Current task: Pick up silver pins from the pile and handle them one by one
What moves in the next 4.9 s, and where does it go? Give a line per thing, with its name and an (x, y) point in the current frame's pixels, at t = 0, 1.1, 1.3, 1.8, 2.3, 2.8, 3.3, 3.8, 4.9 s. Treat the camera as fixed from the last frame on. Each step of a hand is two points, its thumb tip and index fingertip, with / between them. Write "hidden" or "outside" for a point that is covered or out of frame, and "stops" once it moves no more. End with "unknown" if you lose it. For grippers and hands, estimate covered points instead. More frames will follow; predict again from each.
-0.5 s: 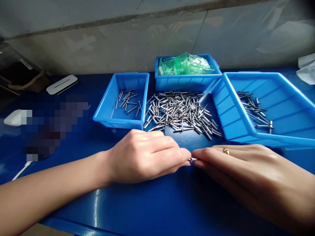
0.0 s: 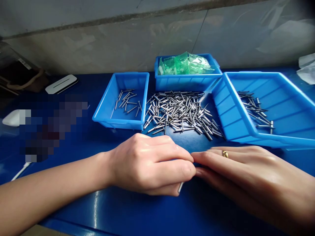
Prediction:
silver pin with collar: (182, 185) (191, 151) (190, 152) (193, 152) (188, 151) (190, 155) (192, 158) (192, 157) (191, 155)
left hand: (187, 165)/(185, 175) (189, 149)/(177, 154) (184, 149)/(176, 154) (188, 152)/(177, 155) (180, 146)/(171, 158) (197, 176)/(196, 171) (184, 154)/(169, 161) (191, 156)/(181, 155) (187, 152)/(171, 157)
right hand: (194, 165)/(203, 183) (205, 154)/(206, 174) (209, 154)/(213, 174) (207, 154)/(212, 174) (212, 156)/(202, 163) (207, 161)/(204, 184) (210, 161)/(211, 176) (211, 160)/(203, 179) (200, 156)/(203, 173)

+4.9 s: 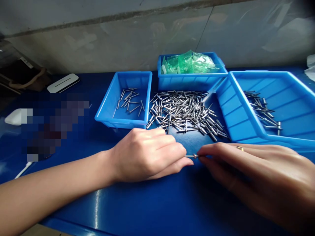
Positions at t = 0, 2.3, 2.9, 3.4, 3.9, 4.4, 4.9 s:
silver pin with collar: (195, 156) (200, 159) (201, 160) (213, 178) (207, 155) (200, 162) (198, 166)
left hand: (191, 153)/(174, 158) (196, 155)/(180, 157) (190, 167)/(194, 163) (204, 170)/(211, 165) (191, 156)/(182, 159) (184, 150)/(174, 159) (181, 150)/(178, 159)

